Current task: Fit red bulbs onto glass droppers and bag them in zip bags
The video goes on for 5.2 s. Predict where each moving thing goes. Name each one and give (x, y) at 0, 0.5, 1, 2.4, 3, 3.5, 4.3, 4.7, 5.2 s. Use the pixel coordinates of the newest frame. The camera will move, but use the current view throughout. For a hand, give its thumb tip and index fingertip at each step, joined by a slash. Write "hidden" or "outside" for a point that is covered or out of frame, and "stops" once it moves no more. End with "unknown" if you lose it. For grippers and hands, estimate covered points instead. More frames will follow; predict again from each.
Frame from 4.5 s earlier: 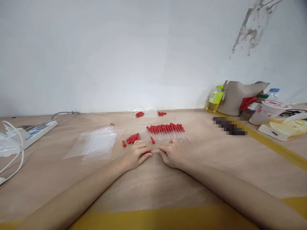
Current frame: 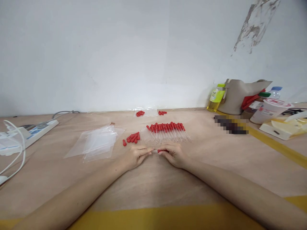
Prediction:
red rubber bulb: (162, 151) (163, 149) (162, 150) (167, 123) hidden hidden hidden hidden hidden
clear glass dropper tube: (154, 151) (154, 149) (154, 151) (168, 131) hidden hidden hidden hidden hidden
red rubber bulb: hidden hidden hidden hidden hidden (132, 133) (148, 145) (148, 145) (149, 151)
clear glass dropper tube: hidden hidden hidden hidden hidden hidden (160, 141) (159, 146) (158, 150)
left hand: (150, 153)/(156, 150) (150, 153)/(152, 149) (151, 153)/(153, 153) (147, 132)/(150, 132) (141, 134)/(146, 131) (132, 131)/(130, 133) (148, 146)/(151, 145) (149, 147)/(152, 147) (152, 152)/(152, 154)
right hand: (161, 153)/(157, 153) (161, 151)/(160, 150) (159, 152)/(158, 151) (164, 124)/(165, 122) (150, 135)/(153, 136) (149, 136)/(151, 136) (168, 145)/(163, 144) (166, 148)/(163, 149) (164, 148)/(161, 150)

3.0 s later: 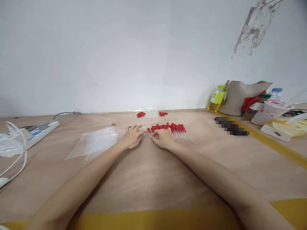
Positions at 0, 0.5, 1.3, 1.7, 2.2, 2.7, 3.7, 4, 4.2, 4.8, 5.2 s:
red rubber bulb: hidden (133, 134) (150, 146) (150, 147) (151, 153) (150, 154) (164, 124) stops
clear glass dropper tube: hidden hidden (161, 143) (160, 147) (159, 151) (158, 154) (165, 132) hidden hidden hidden hidden
red rubber bulb: hidden hidden (126, 134) (126, 134) (126, 134) (126, 134) (126, 134) (127, 134) (127, 134) (126, 130) (143, 141)
left hand: (142, 135)/(147, 132) (133, 133)/(131, 134) (149, 147)/(153, 147) (151, 148)/(153, 148) (154, 154)/(153, 155) (154, 155)/(153, 157) (124, 133)/(127, 132) (125, 135)/(129, 132) (126, 135)/(129, 134) (125, 131)/(127, 129) (146, 143)/(143, 142)
right hand: (151, 137)/(154, 138) (150, 138)/(152, 137) (169, 146)/(165, 146) (168, 149)/(165, 150) (165, 150)/(162, 152) (163, 153)/(164, 158) (168, 130)/(170, 135) (164, 131)/(168, 136) (154, 133)/(155, 136) (148, 137)/(150, 136) (162, 137)/(162, 138)

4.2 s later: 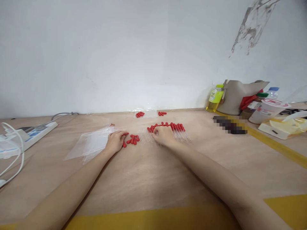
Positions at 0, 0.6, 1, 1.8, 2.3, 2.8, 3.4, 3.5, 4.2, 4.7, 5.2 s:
red rubber bulb: (126, 134) (125, 130) (142, 141) (150, 149) (150, 149) (151, 149) hidden hidden hidden hidden hidden
clear glass dropper tube: hidden hidden (158, 136) (158, 149) (157, 148) (157, 150) hidden hidden hidden hidden hidden
left hand: (125, 135)/(128, 134) (124, 131)/(126, 129) (145, 143)/(143, 142) (152, 149)/(152, 150) (153, 150)/(153, 150) (153, 152)/(154, 150) (130, 136)/(130, 133) (132, 137)/(132, 134) stops
right hand: (153, 133)/(154, 136) (147, 137)/(149, 136) (161, 137)/(161, 138) (166, 149)/(161, 149) (165, 147)/(160, 148) (161, 151)/(161, 152) (153, 131)/(155, 133) (151, 132)/(154, 134) (146, 133)/(150, 133) (145, 135)/(146, 135) (163, 148)/(165, 148)

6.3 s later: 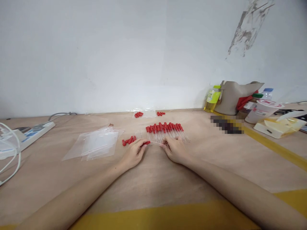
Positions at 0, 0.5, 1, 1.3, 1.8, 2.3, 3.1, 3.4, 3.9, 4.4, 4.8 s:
red rubber bulb: (147, 143) (148, 149) (148, 151) (148, 150) (154, 131) hidden hidden hidden hidden hidden hidden
clear glass dropper tube: (157, 144) (156, 148) (156, 150) (155, 149) (157, 138) hidden hidden hidden hidden hidden hidden
red rubber bulb: hidden hidden hidden hidden hidden hidden (130, 138) (131, 136) (148, 146) stops
clear glass dropper tube: hidden hidden hidden hidden hidden hidden hidden (147, 130) (160, 145) (158, 147) (157, 149)
left hand: (147, 145)/(151, 142) (151, 150)/(152, 151) (152, 152)/(153, 153) (151, 151)/(153, 152) (127, 133)/(128, 131) (130, 137)/(130, 137) (132, 138)/(131, 141) (131, 136)/(130, 138) (150, 150)/(152, 145) (151, 149)/(153, 148) (152, 151)/(153, 151)
right hand: (162, 145)/(163, 145) (161, 146)/(160, 149) (160, 149)/(161, 153) (159, 149)/(161, 155) (157, 134)/(159, 140) (150, 134)/(154, 138) (143, 135)/(144, 135) (149, 132)/(151, 132) (170, 145)/(165, 145) (166, 147)/(161, 148) (164, 147)/(161, 149)

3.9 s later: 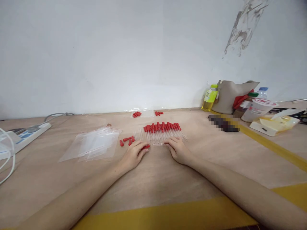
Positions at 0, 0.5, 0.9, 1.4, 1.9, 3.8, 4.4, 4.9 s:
clear glass dropper tube: (159, 144) (156, 147) (156, 148) (154, 150) (156, 149) hidden hidden hidden
red rubber bulb: (127, 139) (127, 139) (127, 139) (127, 139) (127, 139) (126, 137) (146, 146) (145, 147)
left hand: (148, 150)/(150, 145) (149, 149)/(151, 148) (150, 151)/(151, 151) (150, 152)/(150, 153) (146, 150)/(149, 143) (128, 137)/(126, 139) (146, 147)/(149, 146) (147, 148)/(149, 149)
right hand: (169, 144)/(163, 145) (164, 147)/(160, 147) (162, 147)/(159, 148) (159, 149)/(159, 154) (160, 149)/(162, 153) (145, 134)/(146, 134) (163, 147)/(161, 147) (161, 150)/(159, 151)

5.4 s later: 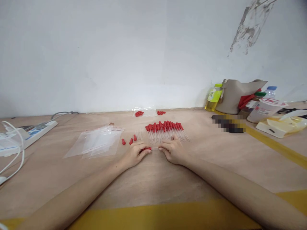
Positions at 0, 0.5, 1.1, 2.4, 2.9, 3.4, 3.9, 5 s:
red rubber bulb: (148, 148) (147, 147) (142, 129) stops
clear glass dropper tube: (156, 148) (154, 148) (144, 136) (147, 137) stops
red rubber bulb: (123, 142) (123, 142) hidden (135, 138) (143, 143) (147, 148) (147, 148) hidden
clear glass dropper tube: hidden hidden hidden (154, 136) (154, 143) (155, 147) (155, 148) (161, 137)
left hand: (151, 149)/(152, 150) (151, 149)/(152, 149) (126, 135)/(127, 135) (137, 139)/(137, 138) (146, 145)/(146, 144) (149, 149)/(150, 149) (150, 150)/(149, 150) (135, 140)/(135, 136)
right hand: (161, 147)/(160, 150) (158, 149)/(159, 152) (145, 133)/(147, 134) (157, 138)/(155, 137) (162, 143)/(157, 143) (161, 145)/(158, 146) (161, 147)/(158, 149) (160, 136)/(163, 143)

